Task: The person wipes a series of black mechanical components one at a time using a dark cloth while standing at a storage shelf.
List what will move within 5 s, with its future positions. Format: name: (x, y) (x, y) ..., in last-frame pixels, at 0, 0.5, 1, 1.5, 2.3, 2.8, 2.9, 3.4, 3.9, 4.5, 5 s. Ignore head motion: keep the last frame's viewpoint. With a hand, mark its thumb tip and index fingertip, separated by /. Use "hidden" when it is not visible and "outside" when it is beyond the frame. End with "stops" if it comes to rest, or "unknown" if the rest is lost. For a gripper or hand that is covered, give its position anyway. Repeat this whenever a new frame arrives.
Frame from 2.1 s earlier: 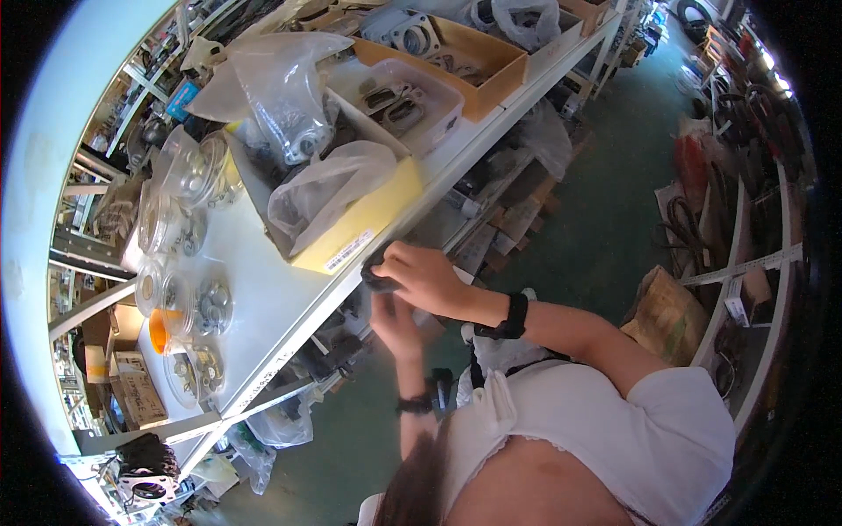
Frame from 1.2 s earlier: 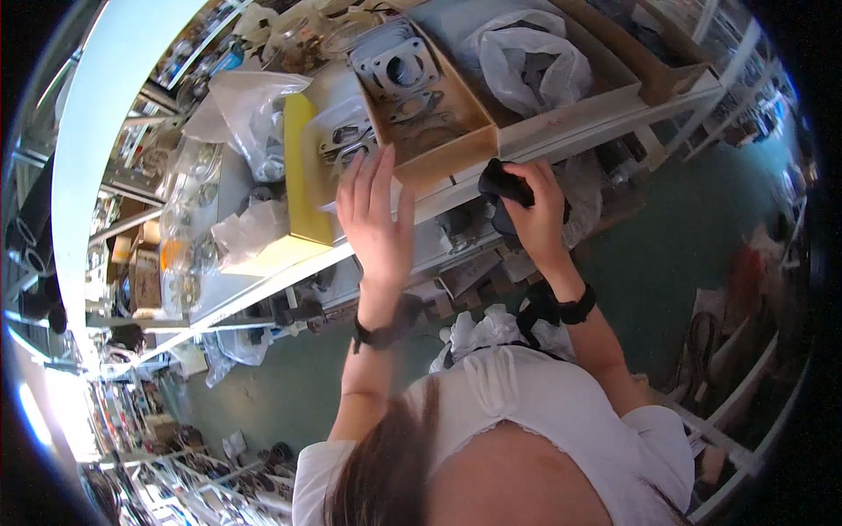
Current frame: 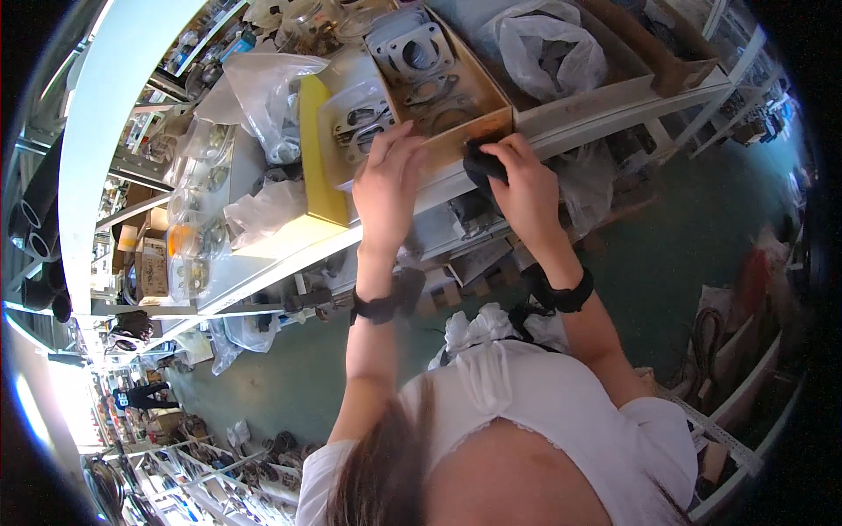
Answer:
dark cloth: (483, 167) (441, 179) (489, 142) (492, 174) (518, 209) (525, 155) (513, 157) (491, 142) (512, 177) (508, 148) (450, 203)
narrow orange cardboard box of gaskets: (437, 89) (437, 89) (437, 89) (437, 89) (437, 84) (426, 71) stops
left hand: (419, 154)/(418, 142) (418, 153)/(420, 141) (415, 153)/(416, 144) (390, 140)/(391, 112) (435, 137)/(428, 130) (427, 123)/(421, 109) (463, 185)/(465, 166) (494, 182)/(478, 142) (494, 195)/(506, 163) (491, 158)/(500, 134) (436, 218)/(440, 186)
right hand: (491, 181)/(487, 153) (454, 189)/(448, 163) (491, 147)/(498, 123) (495, 183)/(496, 161) (544, 193)/(557, 169) (532, 150)/(541, 124) (523, 167)/(527, 139) (499, 156)/(501, 130) (512, 220)/(531, 189) (501, 234)/(512, 186) (458, 257)/(467, 213)

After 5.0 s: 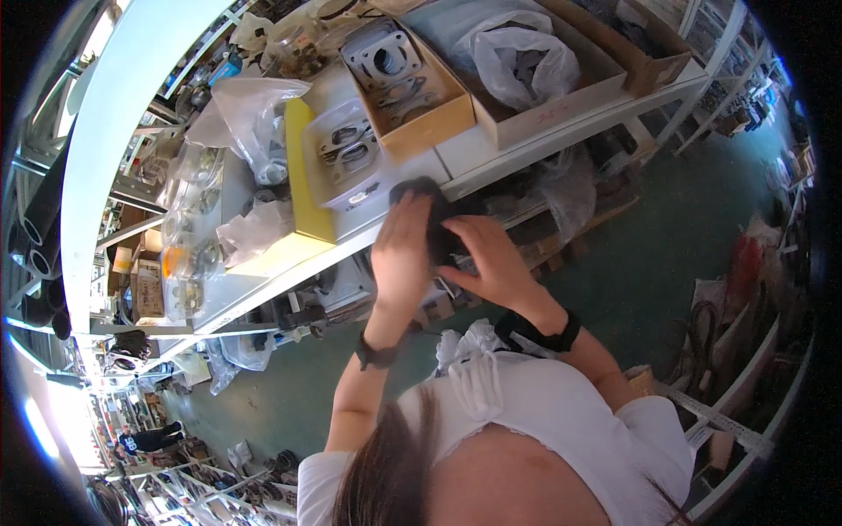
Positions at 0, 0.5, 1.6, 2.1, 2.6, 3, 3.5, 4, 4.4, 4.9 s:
dark cloth: (434, 217) (392, 225) (502, 182) (507, 177) (522, 159) (612, 127) (530, 135) (500, 156) (605, 117) (481, 150)
left hand: (421, 232)/(423, 202) (379, 258)/(390, 222) (494, 205)/(507, 179) (488, 185)/(485, 151) (519, 171)/(492, 136) unknown
right hand: (445, 269)/(450, 226) (397, 280)/(408, 243) (549, 109)/(565, 93) (523, 145)/(532, 123) (537, 174)/(539, 154) (623, 149)/(628, 139) (521, 168)/(513, 147) (513, 162)/(504, 132) (620, 121)/(619, 92) (468, 191)/(450, 168)

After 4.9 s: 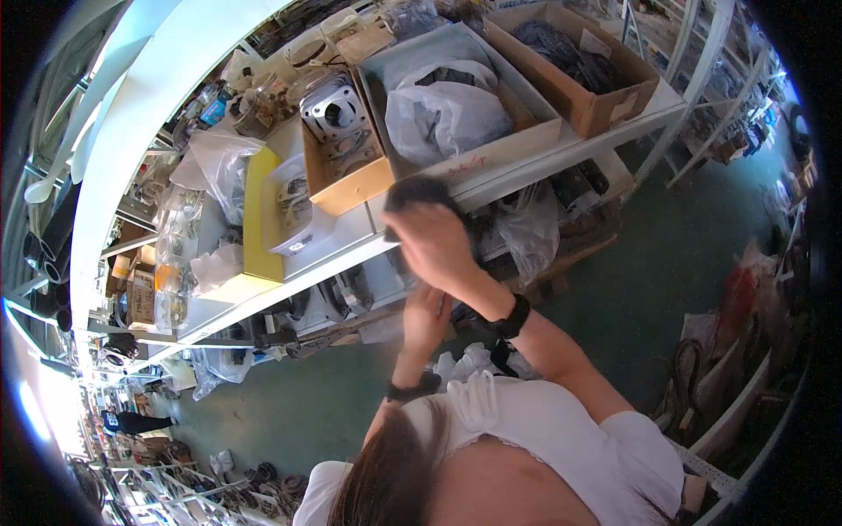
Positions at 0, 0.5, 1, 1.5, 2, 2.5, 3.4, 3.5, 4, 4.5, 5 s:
dark cloth: (418, 200) (435, 204) (555, 169) (497, 184) (515, 206) (399, 228) (422, 327) (439, 340) (610, 317) (651, 322) (666, 235)
left hand: (446, 299)/(447, 284) (437, 298)/(437, 280) (496, 306)/(503, 288) (491, 314)/(498, 298) (488, 316)/(494, 302) (409, 291)/(392, 266) (405, 336)/(407, 328) (422, 339)/(424, 329) (540, 341)/(546, 322) (635, 321)/(640, 284) (641, 252)/(638, 224)
right hand: (406, 238)/(386, 218) (463, 205)/(448, 196) (567, 160)/(573, 138) (505, 177)/(516, 152) (467, 205)/(474, 168) (387, 264)/(374, 232) (418, 316)/(438, 316) (437, 317)/(456, 321) (656, 324)/(641, 304) (678, 301)/(667, 301) (700, 225)/(693, 220)

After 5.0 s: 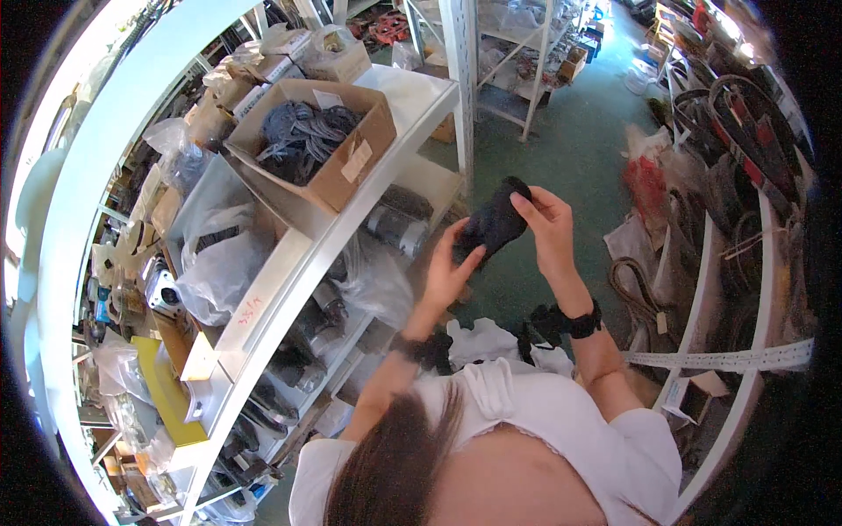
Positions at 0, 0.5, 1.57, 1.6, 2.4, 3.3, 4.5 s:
dark cloth: (492, 224) (481, 166) (411, 157) (406, 158) (413, 226) (405, 235) (425, 203)
brown cardboard box of black gaskets: (312, 141) (312, 141) (312, 141) (312, 141) (312, 141) (312, 141) (297, 150)
left hand: (481, 251)/(467, 225) (487, 193)/(477, 186) (463, 199)/(459, 196) (458, 199)/(453, 195) (426, 262)/(421, 257) (417, 266)/(409, 258) (316, 225)/(305, 209)
right hand: (516, 198)/(508, 195) (481, 134)/(470, 119) (431, 165)/(413, 140) (427, 167)/(406, 142) (406, 218)/(394, 191) (399, 232)/(378, 214) (416, 176)/(394, 161)

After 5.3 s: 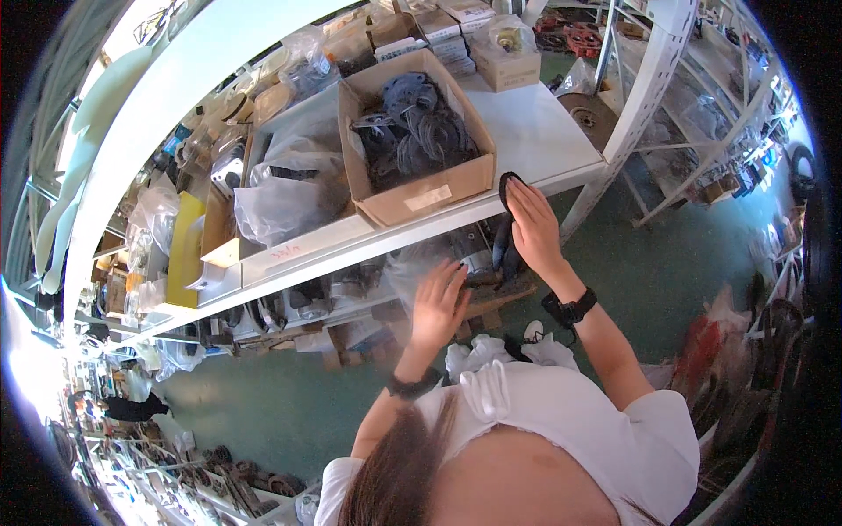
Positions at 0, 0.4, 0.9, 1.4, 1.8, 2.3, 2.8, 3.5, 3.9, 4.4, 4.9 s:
dark cloth: (507, 226) (487, 229) (453, 229) (406, 230) (468, 247) (525, 227) (443, 262) (368, 283) (465, 257) (643, 239) (671, 230)
left hand: (463, 294)/(462, 268) (492, 270)/(475, 235) (471, 273)/(467, 262) (428, 287)/(428, 276) (483, 279)/(482, 267) (513, 282)/(510, 268) (445, 309)/(444, 308) (398, 332)/(394, 329) (467, 320)/(461, 312) (543, 276)/(553, 261) (635, 254)/(634, 227)
right hand: (516, 215)/(505, 187) (489, 226)/(482, 198) (455, 242)/(442, 219) (404, 253)/(384, 228) (474, 238)/(456, 219) (530, 230)/(516, 197) (441, 265)/(426, 236) (375, 299)/(351, 277) (477, 279)/(464, 250) (634, 253)/(660, 212) (705, 223)/(704, 182)

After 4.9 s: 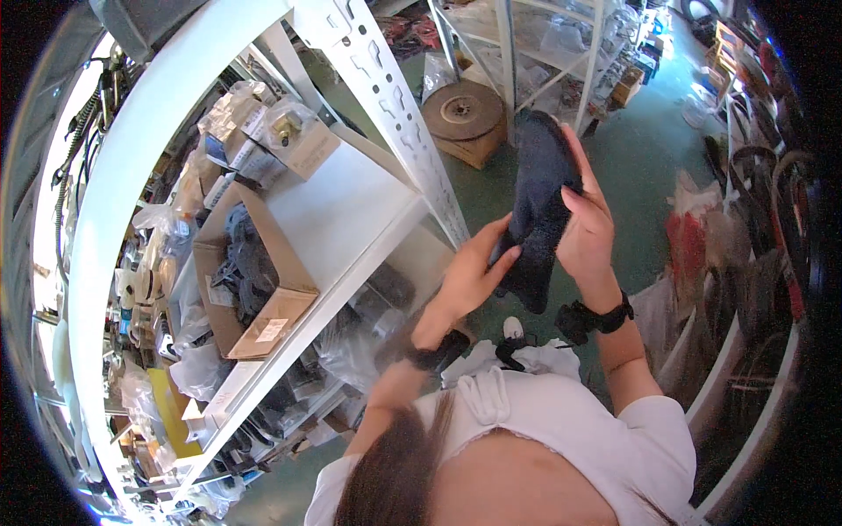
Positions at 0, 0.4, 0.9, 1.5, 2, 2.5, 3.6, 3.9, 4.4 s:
dark cloth: (539, 210) (435, 172) (449, 232) (420, 178) (354, 168) (368, 184) (282, 295) (264, 326) (344, 184)
left hand: (516, 252)/(507, 222) (430, 192)/(424, 192) (439, 236)/(428, 237) (404, 199)/(398, 197) (329, 157)/(334, 155) (349, 172)/(350, 169) (284, 294)/(283, 285) (269, 321)/(273, 311) (381, 231)/(373, 224)
right hand: (567, 188)/(550, 134) (399, 89)/(403, 10) (426, 170)/(408, 137) (420, 103)/(408, 60) (289, 88)/(254, 54) (334, 94)/(302, 45) (209, 183)/(152, 145) (187, 246)/(128, 231) (295, 86)/(262, 26)

